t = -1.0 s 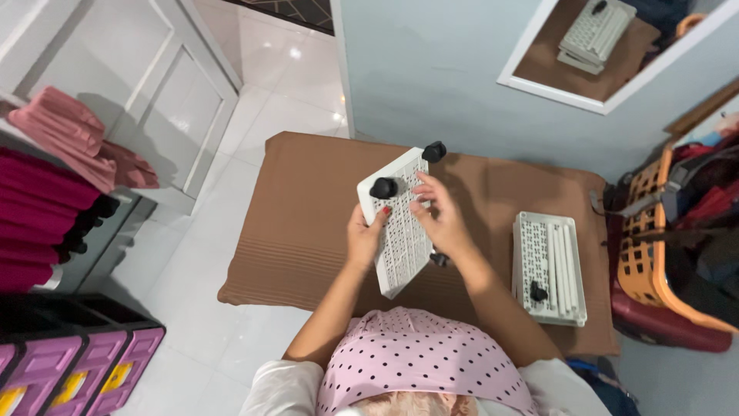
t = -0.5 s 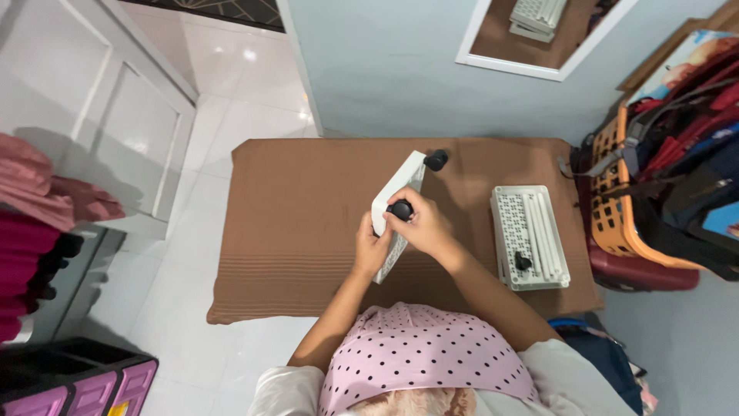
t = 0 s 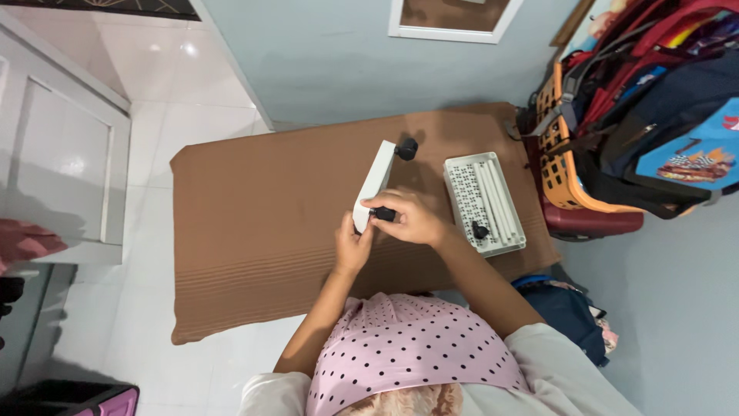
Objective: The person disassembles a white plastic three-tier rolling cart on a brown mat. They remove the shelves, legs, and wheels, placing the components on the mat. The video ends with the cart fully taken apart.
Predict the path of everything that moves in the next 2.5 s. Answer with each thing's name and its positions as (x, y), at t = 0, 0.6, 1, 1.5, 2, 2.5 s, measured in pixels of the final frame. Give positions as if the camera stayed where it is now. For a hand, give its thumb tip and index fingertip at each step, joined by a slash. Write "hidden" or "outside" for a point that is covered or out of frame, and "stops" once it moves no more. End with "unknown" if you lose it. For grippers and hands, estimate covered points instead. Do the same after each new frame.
white plastic cart shelf with wheels: (374, 187) (424, 179) (427, 180) (411, 186) (353, 193) (351, 191)
black caster wheel: (383, 214) (452, 204) (458, 207) (432, 210) (366, 211) (360, 227)
left hand: (372, 220)/(365, 219) (423, 215)/(414, 213) (431, 214)/(421, 221) (411, 217)/(402, 221) (355, 220)/(350, 215) (349, 224)/(344, 216)
right hand: (373, 221)/(365, 205) (452, 215)/(434, 212) (443, 219)/(450, 198) (413, 217)/(428, 203) (353, 217)/(362, 203) (343, 230)/(356, 214)

